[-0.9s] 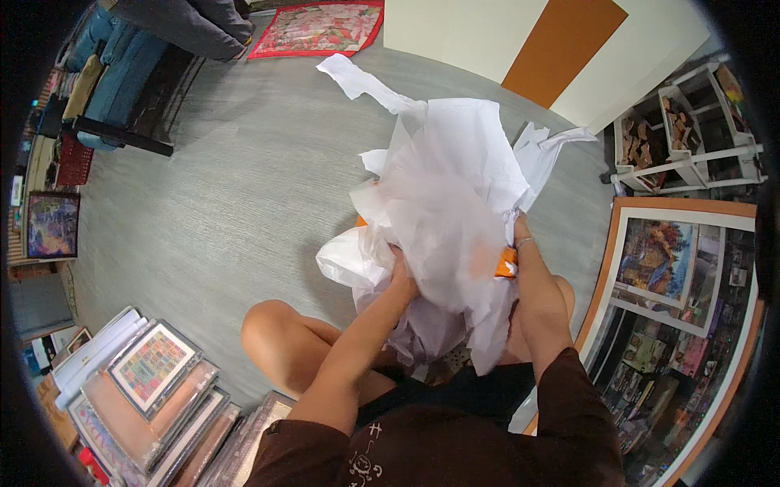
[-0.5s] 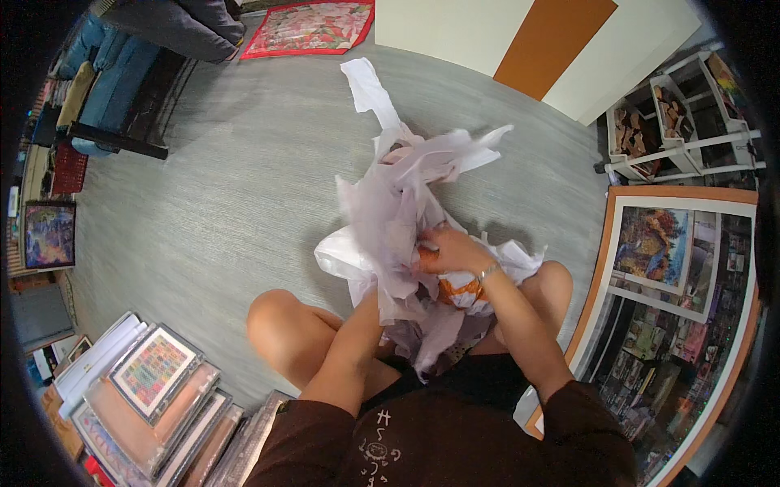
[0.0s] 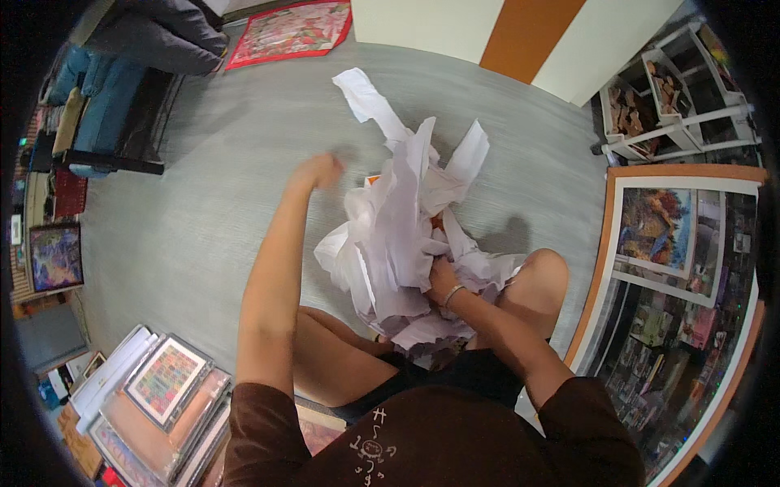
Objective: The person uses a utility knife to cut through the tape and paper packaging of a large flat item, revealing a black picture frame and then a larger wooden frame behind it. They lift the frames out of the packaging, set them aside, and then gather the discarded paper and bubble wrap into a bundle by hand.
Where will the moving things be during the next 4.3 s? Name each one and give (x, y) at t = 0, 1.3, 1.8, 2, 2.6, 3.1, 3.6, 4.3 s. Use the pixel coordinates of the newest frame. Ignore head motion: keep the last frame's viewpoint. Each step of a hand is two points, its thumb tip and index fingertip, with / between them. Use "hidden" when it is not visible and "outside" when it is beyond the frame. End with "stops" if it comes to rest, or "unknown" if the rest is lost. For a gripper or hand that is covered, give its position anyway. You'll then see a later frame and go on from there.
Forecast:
bundle of white packaging paper with orange tape: (412, 243) (415, 261) (408, 262) (406, 261) (415, 264) (428, 250) (427, 232) (417, 218)
left hand: (352, 172)/(339, 174) (413, 251)/(410, 242) (410, 332)/(409, 297) (429, 327)/(448, 304) (425, 296)/(429, 292) (406, 260)/(420, 245) (411, 240)/(412, 230) (408, 263)/(404, 232)
right hand: (421, 276)/(416, 264) (417, 226)/(416, 206) (410, 262)/(405, 253) (408, 258)/(402, 244) (423, 258)/(420, 258) (443, 249)/(442, 239) (422, 259)/(433, 226) (411, 214)/(431, 199)

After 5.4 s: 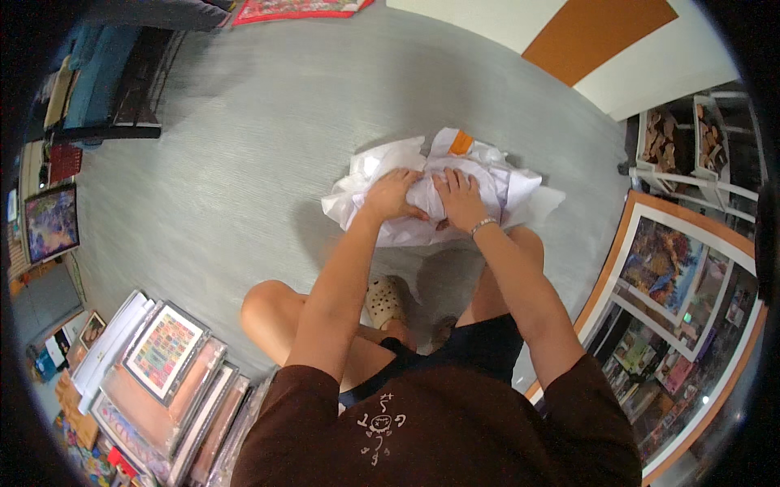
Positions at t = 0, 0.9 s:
bundle of white packaging paper with orange tape: (433, 191) (453, 189)
left hand: (426, 220)/(420, 174) (394, 185)/(356, 172)
right hand: (442, 219)/(437, 174) (517, 191)/(528, 199)

